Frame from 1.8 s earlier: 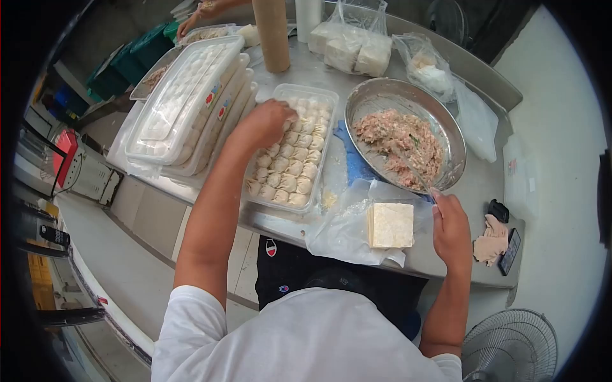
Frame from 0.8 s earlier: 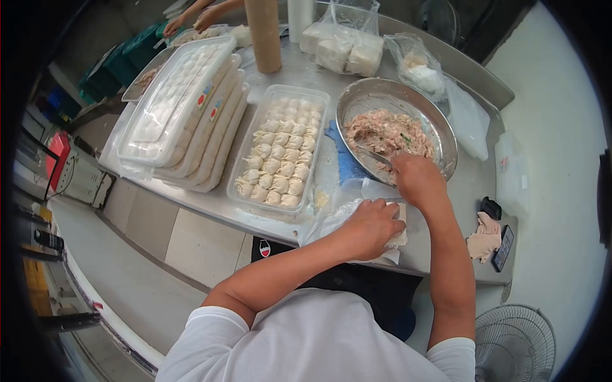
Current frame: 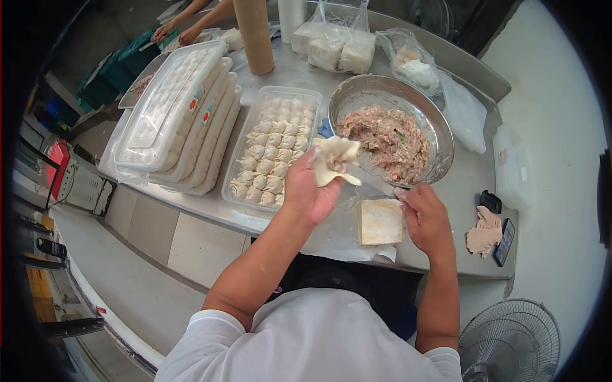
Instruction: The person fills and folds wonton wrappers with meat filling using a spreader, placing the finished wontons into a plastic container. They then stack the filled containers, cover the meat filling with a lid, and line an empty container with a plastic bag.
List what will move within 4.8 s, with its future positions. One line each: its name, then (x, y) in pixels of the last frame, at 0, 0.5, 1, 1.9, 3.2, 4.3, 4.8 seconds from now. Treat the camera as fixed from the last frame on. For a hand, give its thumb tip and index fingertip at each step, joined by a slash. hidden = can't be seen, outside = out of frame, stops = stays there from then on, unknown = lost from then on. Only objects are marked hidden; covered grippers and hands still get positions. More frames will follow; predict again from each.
metal spreader: (373, 181) (387, 185) (383, 177) (398, 193) (431, 191) (406, 163) (403, 179)
wonton wrapper: (336, 160) (317, 163) (325, 166) (350, 173) (305, 114) hidden hidden
wonton wrapper: (382, 222) (382, 222) (382, 222) (382, 222) (382, 222) (385, 216) (336, 186)
left hand: (311, 141)/(336, 134) (295, 148)/(313, 139) (303, 149)/(323, 142) (361, 177)/(358, 164) (296, 122)/(310, 108) (391, 235)/(396, 224) (319, 173)/(335, 166)
right hand: (408, 201)/(403, 192) (410, 199)/(407, 182) (420, 198)/(414, 189) (432, 214)/(432, 201) (423, 225)/(423, 214) (434, 177)/(432, 170) (427, 187)/(427, 182)

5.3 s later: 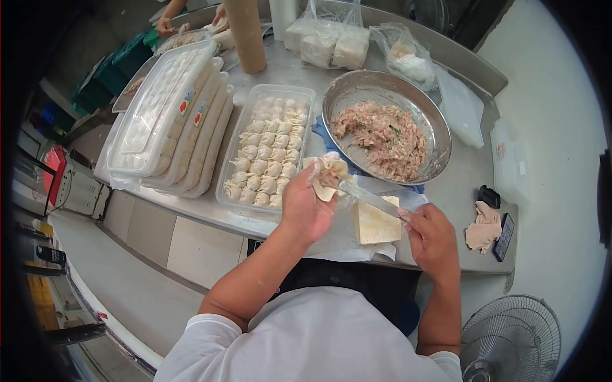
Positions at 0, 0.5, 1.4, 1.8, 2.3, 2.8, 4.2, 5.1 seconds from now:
metal spreader: (373, 200) (384, 189) (438, 185) (426, 184) (433, 190) (413, 170) (400, 173) (376, 158)
wonton wrapper: (327, 178) (344, 161) (377, 206) (327, 162) (287, 109) hidden hidden hidden
wonton wrapper: (380, 221) (380, 221) (380, 221) (380, 221) (380, 221) (380, 221) (349, 188) (333, 176)
left hand: (312, 159)/(332, 154) (330, 167)/(335, 147) (372, 208)/(386, 184) (323, 164)/(340, 153) (280, 115)/(293, 105) (342, 168)/(361, 145) (334, 173)/(348, 168) (314, 163)/(329, 154)
right hand: (411, 225)/(403, 209) (416, 216)/(411, 199) (389, 206)/(390, 198) (387, 212)/(391, 202) (422, 219)/(423, 209) (447, 190)/(442, 186) (427, 182)/(425, 176) (401, 166)/(400, 165)

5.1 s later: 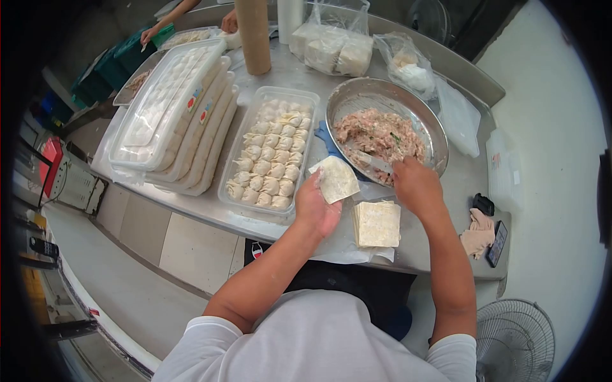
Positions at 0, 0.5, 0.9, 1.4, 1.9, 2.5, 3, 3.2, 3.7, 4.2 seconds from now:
metal spreader: (377, 163) (381, 168) (376, 164) (402, 180) (374, 191) (372, 185) (386, 200) (400, 187) (435, 190) (427, 211)
wonton wrapper: (336, 180) (333, 176) (332, 171) (333, 173) (338, 177) (333, 168) (346, 184) (347, 176) (386, 217) (281, 107)
left hand: (318, 166)/(332, 159) (317, 163)/(331, 155) (316, 156)/(332, 148) (314, 161)/(330, 153) (318, 162)/(337, 155) (308, 154)/(333, 145) (353, 191)/(352, 168) (365, 173)/(354, 174) (380, 223)/(405, 198) (275, 111)/(287, 102)
right hand: (401, 172)/(400, 171) (407, 178)/(406, 173) (404, 176)/(401, 171) (429, 194)/(422, 185) (402, 208)/(394, 194) (403, 210)/(398, 194) (430, 224)/(425, 208) (408, 222)/(410, 214) (401, 212)/(396, 204) (405, 236)/(405, 228)

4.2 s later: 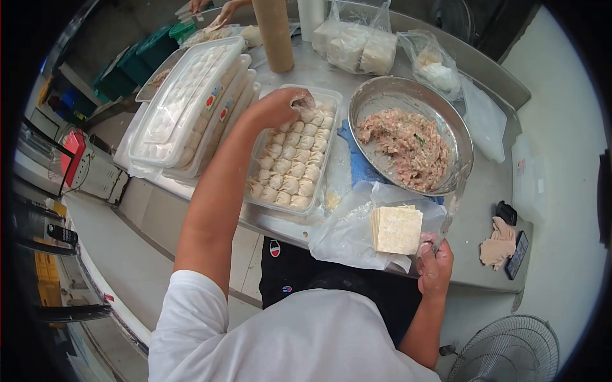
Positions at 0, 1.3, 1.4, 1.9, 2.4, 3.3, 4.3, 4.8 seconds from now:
metal spreader: (447, 218) (424, 177) (431, 177) (410, 156) (466, 185) (438, 194) (388, 209) (336, 228)
wonton wrapper: (399, 230) (399, 230) (399, 230) (399, 230) (411, 232) (363, 198) (352, 190) (294, 221)
left hand: (296, 110)/(309, 100) (401, 250)/(411, 237) (401, 248)/(410, 236) (405, 251)/(413, 237) (409, 228)/(410, 218) (352, 184)/(364, 179) (334, 169)/(356, 163) (314, 225)/(302, 196)
right hand: (424, 243)/(424, 234) (442, 195)/(436, 189) (462, 188)/(456, 184) (433, 170)/(425, 164) (484, 209)/(478, 197) (464, 205)/(461, 201) (421, 232)/(418, 219) (380, 243)/(371, 232)

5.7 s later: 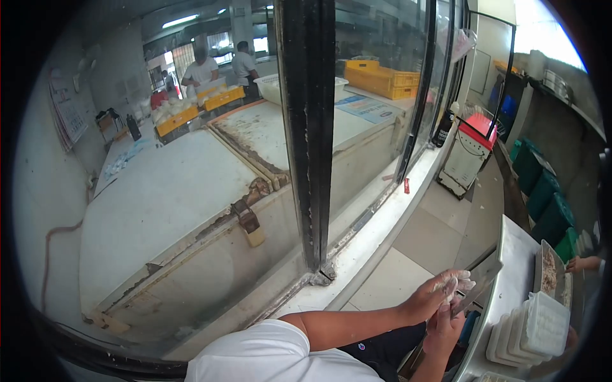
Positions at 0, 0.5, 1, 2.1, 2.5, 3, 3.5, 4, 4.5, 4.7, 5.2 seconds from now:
metal spreader: (476, 290) (507, 319) hidden hidden hidden hidden hidden hidden hidden hidden hidden
wonton wrapper: (451, 289) (461, 323) (504, 365) hidden hidden hidden hidden hidden hidden hidden hidden
left hand: (453, 279)/(464, 274) (460, 328)/(473, 317) (502, 372)/(510, 370) unknown
right hand: (446, 301)/(442, 295) (469, 324)/(467, 321) unknown

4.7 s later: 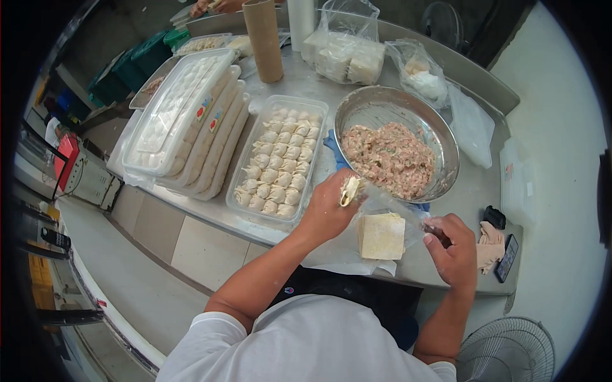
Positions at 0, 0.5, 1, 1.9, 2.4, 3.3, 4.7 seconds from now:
metal spreader: (404, 212) (440, 195) (436, 202) (402, 182) (411, 191) (424, 200) (384, 215)
wonton wrapper: (350, 191) (381, 211) (309, 105) hidden hidden hidden hidden
wonton wrapper: (382, 237) (382, 237) (382, 237) (382, 237) (382, 237) (404, 234) (360, 194)
left hand: (363, 193)/(360, 182) (384, 205)/(385, 184) (309, 111)/(316, 100) (386, 242)/(399, 225) (389, 256)/(398, 242) (392, 247)/(396, 238) (360, 208)/(362, 182)
right hand: (428, 235)/(429, 223) (397, 213)/(397, 207) (407, 229)/(405, 221) (434, 198)/(428, 188) (431, 203)/(430, 196) (429, 221)/(430, 213) (416, 237)/(411, 222)

